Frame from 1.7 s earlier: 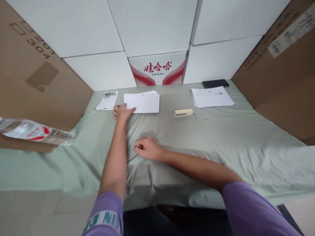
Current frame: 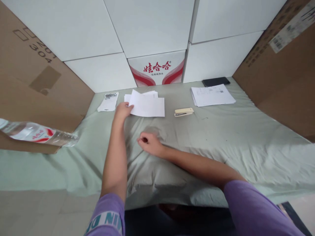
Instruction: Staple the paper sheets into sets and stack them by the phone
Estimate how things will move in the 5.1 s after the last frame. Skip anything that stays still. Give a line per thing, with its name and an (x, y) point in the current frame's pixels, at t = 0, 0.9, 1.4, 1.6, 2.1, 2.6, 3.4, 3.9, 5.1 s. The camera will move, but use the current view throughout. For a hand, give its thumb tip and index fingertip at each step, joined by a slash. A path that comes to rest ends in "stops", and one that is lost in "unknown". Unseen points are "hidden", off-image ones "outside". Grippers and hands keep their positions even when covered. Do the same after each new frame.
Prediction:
white printed paper set: (147, 105) (184, 81) (180, 82) (181, 82) (154, 58) (143, 107) (164, 121) (165, 120) (157, 124)
left hand: (134, 107)/(133, 108) (130, 108)/(120, 112) (129, 113)/(122, 111) (125, 112)/(121, 111) (123, 105)/(121, 102) (131, 118)/(133, 112) (150, 123)/(148, 118) (152, 121)/(152, 119) (146, 124)/(145, 124)
right hand: (139, 141)/(144, 143) (186, 84)/(183, 85) (183, 84)/(180, 86) (183, 83)/(179, 85) (176, 81)/(171, 83) (158, 105)/(160, 104) (179, 119)/(179, 120) (179, 119)/(178, 123) (201, 104)/(199, 105)

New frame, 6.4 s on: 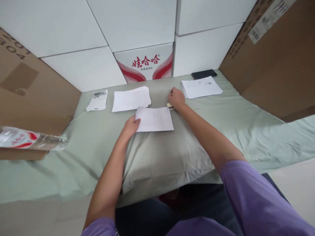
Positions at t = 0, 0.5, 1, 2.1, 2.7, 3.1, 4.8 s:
white printed paper set: (155, 119) (156, 120) (158, 120) (159, 120) (158, 120) (157, 118) (143, 100)
left hand: (140, 119)/(141, 119) (140, 120)/(142, 120) (142, 122)/(144, 122) (142, 122)/(145, 122) (142, 121)/(144, 122) (140, 120)/(142, 119) (129, 110)/(132, 107)
right hand: (172, 94)/(170, 93) (173, 94)/(173, 94) (172, 91)/(175, 93) (172, 95)/(172, 95) (170, 95)/(169, 96) (171, 91)/(169, 93) (158, 96)/(159, 99)

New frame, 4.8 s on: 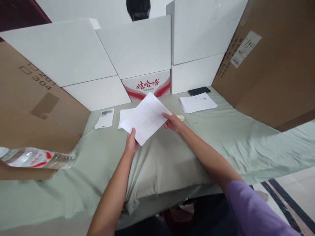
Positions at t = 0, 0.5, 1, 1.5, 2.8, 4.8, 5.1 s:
white printed paper set: (146, 118) (203, 92) (197, 100) (196, 101) stops
white printed paper set: hidden hidden hidden hidden (134, 115) (149, 119) (146, 116)
left hand: (134, 127)/(136, 124) (137, 127)/(148, 129) (139, 127)/(148, 131) (141, 128)/(150, 132) (144, 126)/(144, 119) (140, 126)/(146, 124) (143, 127)/(144, 125)
right hand: (159, 114)/(160, 116) (209, 100)/(213, 97) (207, 101)/(207, 101) (206, 102)/(208, 103) (153, 120)/(153, 121) unknown

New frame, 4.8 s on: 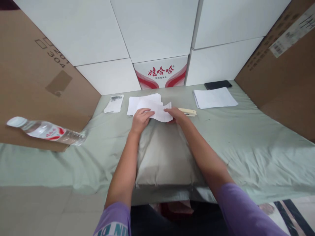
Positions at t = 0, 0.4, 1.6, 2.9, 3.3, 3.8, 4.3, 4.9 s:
white printed paper set: (158, 110) (155, 106) (174, 116) (174, 116) (164, 113) (161, 121) (162, 123) (163, 123)
left hand: (149, 116)/(154, 114) (151, 117)/(153, 116) (160, 113)/(157, 111) (163, 118)/(162, 115) (149, 112)/(150, 112) (148, 117)/(148, 122) (150, 118)/(149, 122) (151, 118)/(150, 122)

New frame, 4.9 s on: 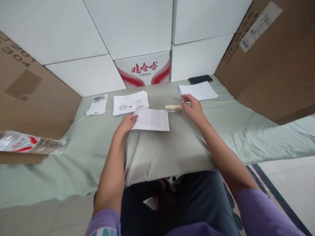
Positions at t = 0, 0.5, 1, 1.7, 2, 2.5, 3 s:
right hand: (182, 103)/(179, 97) (170, 98)/(168, 97) (169, 100)/(168, 98) (167, 93)/(170, 97) (167, 100)/(168, 101) (167, 101)/(165, 100) (172, 92)/(169, 94)

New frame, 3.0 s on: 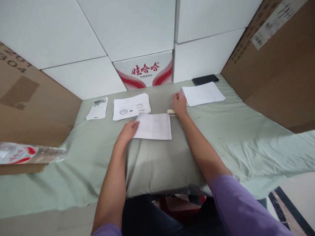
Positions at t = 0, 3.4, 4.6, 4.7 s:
white printed paper set: (153, 127) (198, 94) stops
right hand: (174, 95)/(171, 97) (206, 84)/(208, 80) (151, 110)/(150, 111) (151, 110)/(150, 110)

